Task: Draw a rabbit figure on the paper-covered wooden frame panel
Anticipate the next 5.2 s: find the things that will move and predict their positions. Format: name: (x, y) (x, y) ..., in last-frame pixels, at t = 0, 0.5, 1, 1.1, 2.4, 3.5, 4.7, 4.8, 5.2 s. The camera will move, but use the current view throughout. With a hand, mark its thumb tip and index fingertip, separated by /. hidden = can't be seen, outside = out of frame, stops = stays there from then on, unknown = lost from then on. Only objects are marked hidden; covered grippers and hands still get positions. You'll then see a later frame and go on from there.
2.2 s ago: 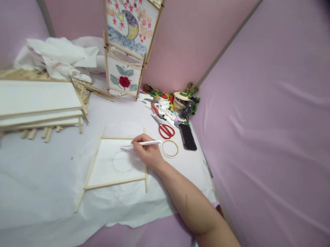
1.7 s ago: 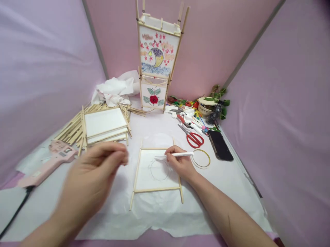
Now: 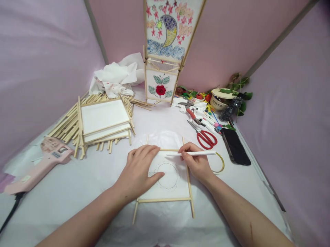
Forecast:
white pen: (191, 154) (191, 155) (186, 158) (186, 158) (184, 159) (183, 159) (185, 157) (185, 158) (187, 158)
right hand: (183, 153)/(180, 155) (182, 153)/(180, 156) (178, 158)/(176, 161) (178, 158)/(175, 161) (175, 159)/(173, 161) (175, 159)/(173, 161) (177, 158)/(174, 160) (178, 158)/(175, 160) (180, 158)/(178, 161)

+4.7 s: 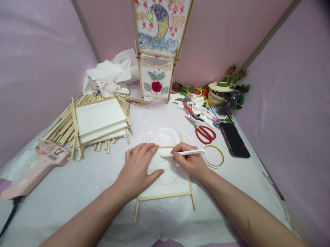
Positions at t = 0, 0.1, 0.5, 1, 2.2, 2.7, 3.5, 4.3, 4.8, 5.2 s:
white pen: (183, 153) (183, 153) (186, 153) (186, 154) (187, 155) (183, 156) (193, 150) (188, 158) stops
right hand: (176, 154)/(173, 156) (176, 154)/(173, 156) (178, 154)/(176, 157) (178, 154)/(176, 158) (179, 155)/(177, 159) (176, 156)/(174, 159) (183, 150)/(178, 148) (178, 158)/(179, 161) stops

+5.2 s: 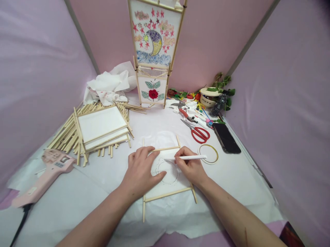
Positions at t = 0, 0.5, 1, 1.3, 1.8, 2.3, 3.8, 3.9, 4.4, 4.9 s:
white pen: (186, 158) (185, 158) (186, 157) (191, 154) (186, 157) (184, 158) stops
right hand: (177, 158)/(177, 161) (176, 158)/(177, 161) (178, 157)/(178, 159) (182, 152)/(182, 154) (178, 158)/(177, 160) (177, 159)/(175, 160) stops

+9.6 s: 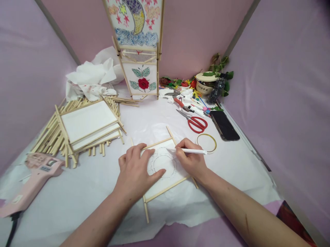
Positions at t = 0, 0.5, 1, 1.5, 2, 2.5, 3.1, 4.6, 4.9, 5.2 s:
white pen: (187, 150) (190, 152) (191, 154) (182, 155) (179, 151) (180, 151) (181, 151) (183, 151) (184, 151) (187, 150)
right hand: (179, 149)/(180, 154) (181, 150)/(181, 155) (181, 152)/(182, 157) (173, 153)/(171, 156) (171, 151)/(169, 154) (172, 150)/(170, 153) (172, 150)/(171, 153) (175, 149)/(174, 152) (176, 149)/(175, 153) (179, 147)/(178, 152)

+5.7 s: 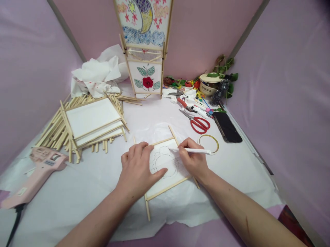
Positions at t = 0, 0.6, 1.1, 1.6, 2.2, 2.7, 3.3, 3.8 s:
white pen: (190, 150) (193, 151) (195, 152) (194, 153) (191, 149) (207, 144) (184, 146) (183, 146)
left hand: (162, 168)/(154, 149) (162, 167)/(153, 148) (162, 167)/(153, 148) (161, 167)/(153, 149) (161, 168)/(154, 151) (159, 166)/(153, 151) (161, 169)/(159, 154) (161, 170)/(159, 156)
right hand: (182, 148)/(182, 153) (184, 150)/(184, 155) (185, 149)/(185, 153) (181, 149)/(179, 148) (179, 147)/(179, 146) (187, 148)/(185, 149) (174, 144)/(175, 148) (173, 146)/(176, 149)

